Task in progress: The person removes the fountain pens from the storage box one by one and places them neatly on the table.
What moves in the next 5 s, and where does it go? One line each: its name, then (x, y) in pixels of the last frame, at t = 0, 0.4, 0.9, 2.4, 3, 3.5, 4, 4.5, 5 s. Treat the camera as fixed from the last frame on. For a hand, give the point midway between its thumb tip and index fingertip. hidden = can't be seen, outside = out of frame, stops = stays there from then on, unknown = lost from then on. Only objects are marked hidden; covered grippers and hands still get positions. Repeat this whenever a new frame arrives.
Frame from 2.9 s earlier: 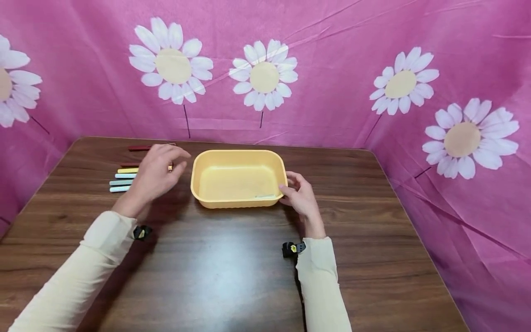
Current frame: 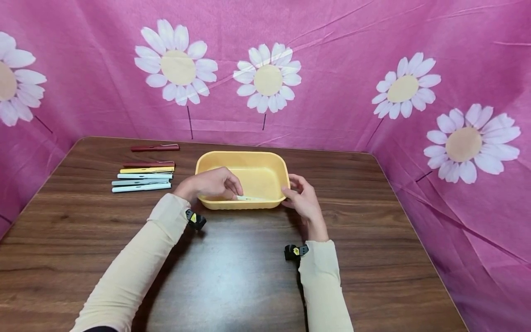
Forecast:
pale mint-white fountain pen: (256, 199) (256, 193) (253, 187) (202, 173) (168, 185) (156, 191) (149, 192) stops
left hand: (242, 200) (241, 192) (239, 186) (184, 177) (150, 189) (136, 194) (130, 196) (130, 192) (131, 191)

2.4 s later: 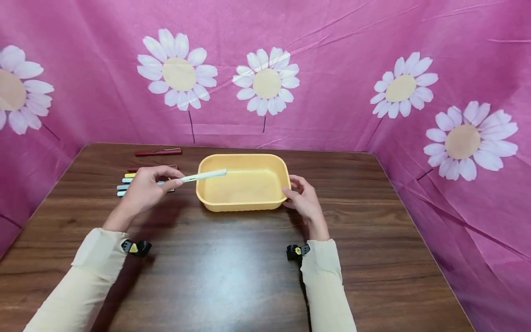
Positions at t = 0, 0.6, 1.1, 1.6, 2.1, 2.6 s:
pale mint-white fountain pen: (203, 175) (171, 188) (159, 193) (153, 195) stops
left hand: (186, 180) (153, 192) (140, 197) (134, 199) (134, 195) (135, 194)

